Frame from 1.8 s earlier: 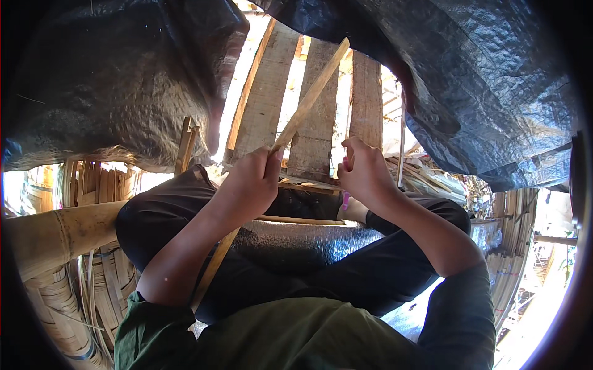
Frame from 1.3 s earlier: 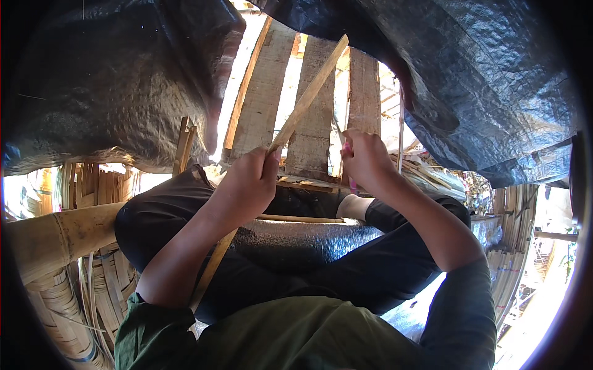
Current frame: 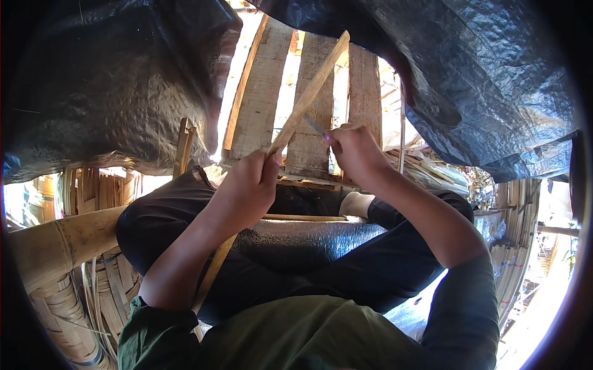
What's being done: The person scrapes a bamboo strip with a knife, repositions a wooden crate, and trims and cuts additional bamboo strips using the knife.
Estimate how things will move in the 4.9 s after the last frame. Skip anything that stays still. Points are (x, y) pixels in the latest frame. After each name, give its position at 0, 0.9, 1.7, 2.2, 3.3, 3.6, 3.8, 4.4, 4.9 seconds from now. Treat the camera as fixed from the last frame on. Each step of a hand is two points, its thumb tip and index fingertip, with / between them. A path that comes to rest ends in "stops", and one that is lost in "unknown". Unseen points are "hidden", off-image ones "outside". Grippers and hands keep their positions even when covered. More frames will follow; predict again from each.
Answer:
long bamboo strip: (276, 146) (271, 141) (270, 143) (269, 144) (260, 134) (251, 129) (253, 130) (268, 142) (285, 161)
pink-handled knife: (325, 135) (346, 100) (349, 103) (343, 134) (367, 94) (314, 98) (358, 67) (346, 57) (293, 151)
left hand: (277, 157)/(268, 171) (270, 153)/(263, 172) (270, 156)/(263, 173) (271, 155)/(262, 173) (261, 147)/(254, 165) (252, 141)/(246, 163) (253, 139)/(246, 160) (268, 148)/(261, 161) (285, 188)/(273, 179)
right hand: (332, 142)/(331, 142) (350, 109)/(347, 104) (351, 107)/(353, 109) (356, 133)/(355, 133) (367, 103)/(367, 102) (330, 100)/(329, 97) (357, 69)/(359, 71) (351, 71)/(348, 64) (305, 166)/(304, 154)

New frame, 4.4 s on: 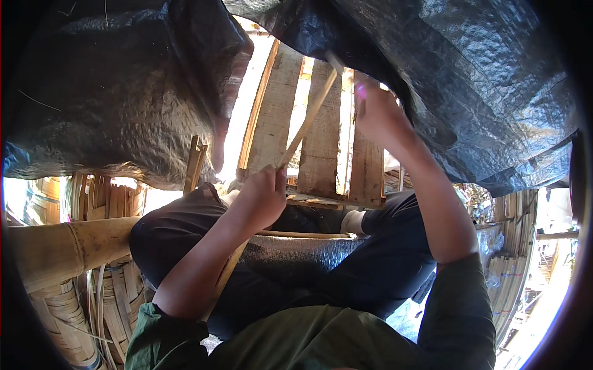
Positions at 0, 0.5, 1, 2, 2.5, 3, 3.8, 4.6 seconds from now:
long bamboo strip: (284, 163) (298, 182) (308, 180) (305, 188) (304, 189) (294, 176) (239, 187) (235, 191)
pink-handled knife: (357, 86) (306, 172) (304, 182) (329, 157) (330, 161) (368, 122) hidden hidden
slatted wooden crate: (320, 134) (320, 134) (320, 134) (320, 134) (320, 134) (320, 134) (329, 143) (330, 140)
left hand: (284, 169)/(275, 180) (297, 206)/(286, 198) (294, 205)/(289, 202) (294, 206)/(291, 203) (300, 205)/(292, 201) (295, 193)/(286, 194) (260, 138)/(249, 149) (257, 132)/(249, 148)
right hand: (361, 99)/(358, 93) (317, 186)/(316, 175) (319, 191)/(329, 190) (340, 169)/(335, 160) (345, 169)/(343, 159) (355, 123)/(369, 130) (372, 133)/(360, 142) (371, 131)/(369, 139)

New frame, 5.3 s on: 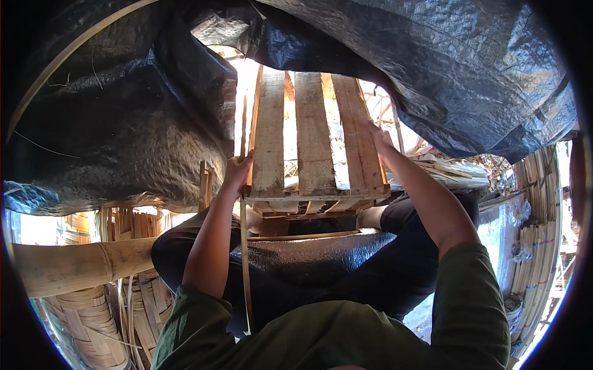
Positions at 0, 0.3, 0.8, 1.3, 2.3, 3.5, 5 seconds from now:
slatted wooden crate: (315, 142) (315, 143) (310, 156) (325, 149) (324, 138) (321, 143) (314, 153)
left hand: (253, 151)/(246, 165) (250, 152)/(247, 164) (253, 161)/(259, 165) (250, 161)/(257, 162) (252, 161)/(254, 143) (250, 161)/(257, 150) (254, 164)/(255, 167)
right hand: (364, 120)/(371, 130) (368, 119)/(362, 133) (362, 131)/(352, 135) (377, 126)/(367, 133) (372, 129)/(368, 130) (375, 128)/(370, 129) (368, 128)/(360, 137)

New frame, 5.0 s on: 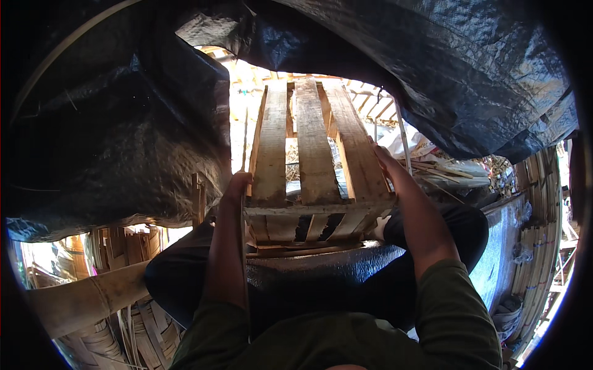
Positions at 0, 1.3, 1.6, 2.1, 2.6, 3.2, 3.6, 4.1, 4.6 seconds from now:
long bamboo strip: (244, 208) (230, 213) (237, 210) (234, 205) (231, 193) (241, 184) (238, 189) (237, 194) (247, 209)
slatted wooden crate: (317, 165) (312, 162) (318, 162) (317, 164) (323, 159) (329, 147) (324, 150) (320, 149) (326, 151)
left hand: (253, 176)/(253, 179) (241, 157)/(258, 162) (239, 155)/(256, 157) (245, 156)/(262, 157) (251, 151)/(274, 150) (257, 150)/(272, 148) (250, 152)/(260, 152) (250, 153)/(257, 157) (255, 173)/(245, 189)
right hand: (373, 135)/(363, 144) (377, 139)/(369, 152) (383, 135)/(360, 148) (368, 147)/(359, 153) (378, 138)/(372, 142) (376, 135)/(371, 137) (384, 125)/(375, 135) (382, 124)/(377, 134) (381, 129)/(379, 146)

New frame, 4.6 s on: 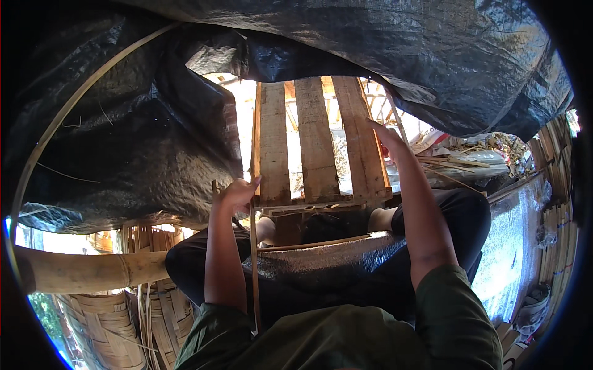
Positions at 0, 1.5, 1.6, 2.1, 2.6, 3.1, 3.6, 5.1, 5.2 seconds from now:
long bamboo strip: (253, 205) (292, 182) (295, 181) (307, 201) (305, 197) (302, 191) (302, 202) (298, 199) (299, 197)
pink-handled knife: hidden (283, 145) (288, 148) (312, 163) (315, 143) (324, 130) (315, 171) (302, 172) (304, 173)
slatted wooden crate: (318, 148) (307, 137) stops
left hand: (257, 173)/(252, 189) (296, 186)/(301, 192) (299, 185)/(302, 198) (312, 223)/(305, 217) (307, 208)/(309, 217) (303, 204)/(301, 187) (309, 209)/(303, 218) (300, 202)/(303, 216) (301, 201)/(304, 214)
right hand: (367, 120)/(370, 137) (288, 152)/(295, 147) (291, 157)/(302, 154) (312, 171)/(329, 173) (312, 151)/(327, 157) (323, 139)/(336, 147) (314, 176)/(328, 183) (307, 171)/(326, 185) (309, 173)/(326, 185)

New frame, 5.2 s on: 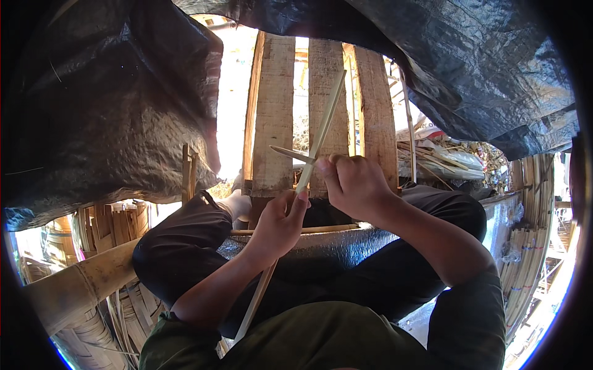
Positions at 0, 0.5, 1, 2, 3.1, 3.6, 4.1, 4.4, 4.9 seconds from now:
long bamboo strip: (301, 188) (295, 181) (308, 196) (287, 178) (292, 183) (299, 182) (301, 185) (300, 190) (297, 194)
pink-handled knife: (313, 161) (326, 138) (321, 163) (321, 130) (323, 117) (309, 141) (313, 166) (308, 179) (308, 181)
left hand: (305, 195)/(304, 208) (297, 190)/(297, 201) (311, 202)/(305, 217) (281, 201)/(288, 166) (298, 178)/(298, 195) (300, 187)/(293, 205) (303, 189)/(292, 209) (305, 193)/(291, 211) (303, 197)/(290, 212)
right hand: (321, 163)/(337, 178) (328, 149)/(339, 157) (312, 168)/(337, 172) (317, 132)/(329, 145) (317, 126)/(329, 142) (316, 148)/(336, 162) (321, 171)/(330, 175) (316, 184)/(328, 186) (318, 185)/(330, 182)

